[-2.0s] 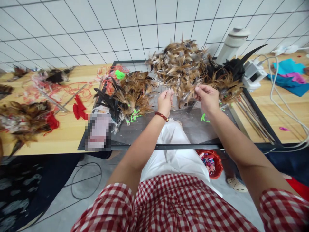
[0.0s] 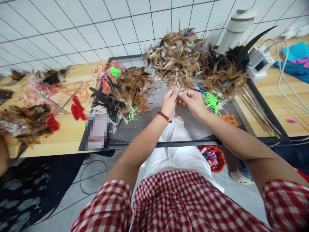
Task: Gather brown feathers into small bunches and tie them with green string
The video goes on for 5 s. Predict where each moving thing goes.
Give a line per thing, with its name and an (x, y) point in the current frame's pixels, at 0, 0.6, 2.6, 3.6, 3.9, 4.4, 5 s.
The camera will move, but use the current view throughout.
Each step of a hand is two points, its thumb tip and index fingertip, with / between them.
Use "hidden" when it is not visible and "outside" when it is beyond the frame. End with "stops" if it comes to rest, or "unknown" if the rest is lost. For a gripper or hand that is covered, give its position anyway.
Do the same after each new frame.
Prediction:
small bunch of brown feathers: (178, 98) (185, 97) (181, 97) (173, 99) (167, 99) (178, 102) (177, 100)
left hand: (178, 85)/(181, 91) (188, 88)/(185, 97) (184, 89)/(181, 97) (172, 79)/(173, 89) (163, 76)/(166, 86) (182, 85)/(180, 94) (178, 83)/(178, 92)
right hand: (177, 92)/(180, 101) (185, 88)/(186, 91) (180, 93)/(184, 93) (186, 89)/(186, 89) (184, 103)/(178, 104) (184, 95)/(184, 94) (183, 100)/(180, 96)

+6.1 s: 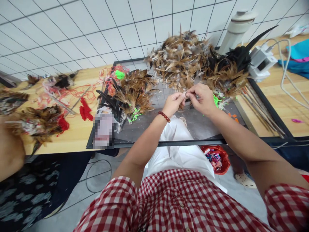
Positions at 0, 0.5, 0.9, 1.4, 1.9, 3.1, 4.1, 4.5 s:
small bunch of brown feathers: (183, 102) (181, 101) (172, 100) (177, 100) (176, 99) (176, 94) (183, 104) (185, 104)
left hand: (189, 92)/(184, 102) (184, 88)/(183, 97) (170, 83)/(171, 91) (177, 90)/(179, 92) (176, 86)/(176, 91) (176, 84)/(176, 89) (193, 93)/(189, 100) (192, 92)/(189, 101)
right hand: (186, 94)/(187, 96) (188, 91)/(184, 89) (184, 99)/(178, 99) (184, 97)/(179, 98) (183, 103)/(174, 98) (189, 90)/(190, 90) (188, 94)/(186, 95) (187, 91)/(188, 95)

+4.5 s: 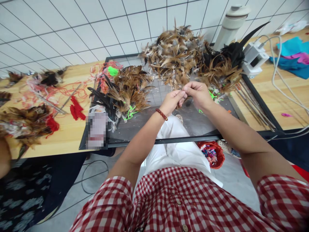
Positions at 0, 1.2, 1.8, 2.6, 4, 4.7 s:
left hand: (189, 88)/(185, 98) (183, 84)/(179, 93) (181, 86)/(179, 95) (182, 88)/(181, 94) stops
right hand: (183, 87)/(185, 92) (179, 92)/(172, 84) (182, 90)/(175, 87) (182, 88)/(184, 89) (182, 85)/(184, 87) (181, 89)/(181, 91)

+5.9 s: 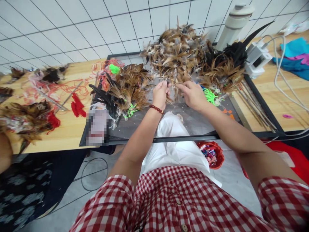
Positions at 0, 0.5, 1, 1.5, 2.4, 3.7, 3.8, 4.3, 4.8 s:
small bunch of brown feathers: (168, 95) (173, 96) (177, 96) (178, 97) (179, 101) (175, 99) (175, 99) (178, 101) (178, 101)
left hand: (168, 75)/(170, 86) (173, 79)/(175, 87) unknown
right hand: (182, 93)/(177, 87) (176, 92)/(174, 94) (178, 90)/(178, 92) (179, 89)/(181, 90) (183, 88)/(184, 90) (182, 93)/(177, 93) (183, 88)/(180, 88) (183, 86)/(185, 88) (183, 86)/(185, 90)

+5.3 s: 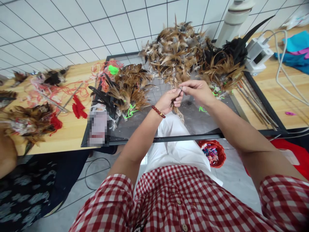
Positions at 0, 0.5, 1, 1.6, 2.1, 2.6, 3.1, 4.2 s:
small bunch of brown feathers: (176, 103) (177, 102) (171, 100) (173, 99) (177, 102) (169, 100) (175, 99) (176, 101)
left hand: (184, 87)/(181, 95) (186, 88)/(184, 95) (175, 81)/(174, 89) (176, 85)/(176, 90) (184, 90)/(184, 93) (166, 84)/(168, 88) (178, 88)/(179, 92) (182, 90)/(183, 95)
right hand: (181, 88)/(180, 87) (181, 86)/(183, 88) (188, 88)/(187, 86) (187, 87)/(183, 90) (181, 87)/(182, 83) (183, 93)/(182, 93) (182, 88)/(181, 87) (183, 83)/(183, 82)

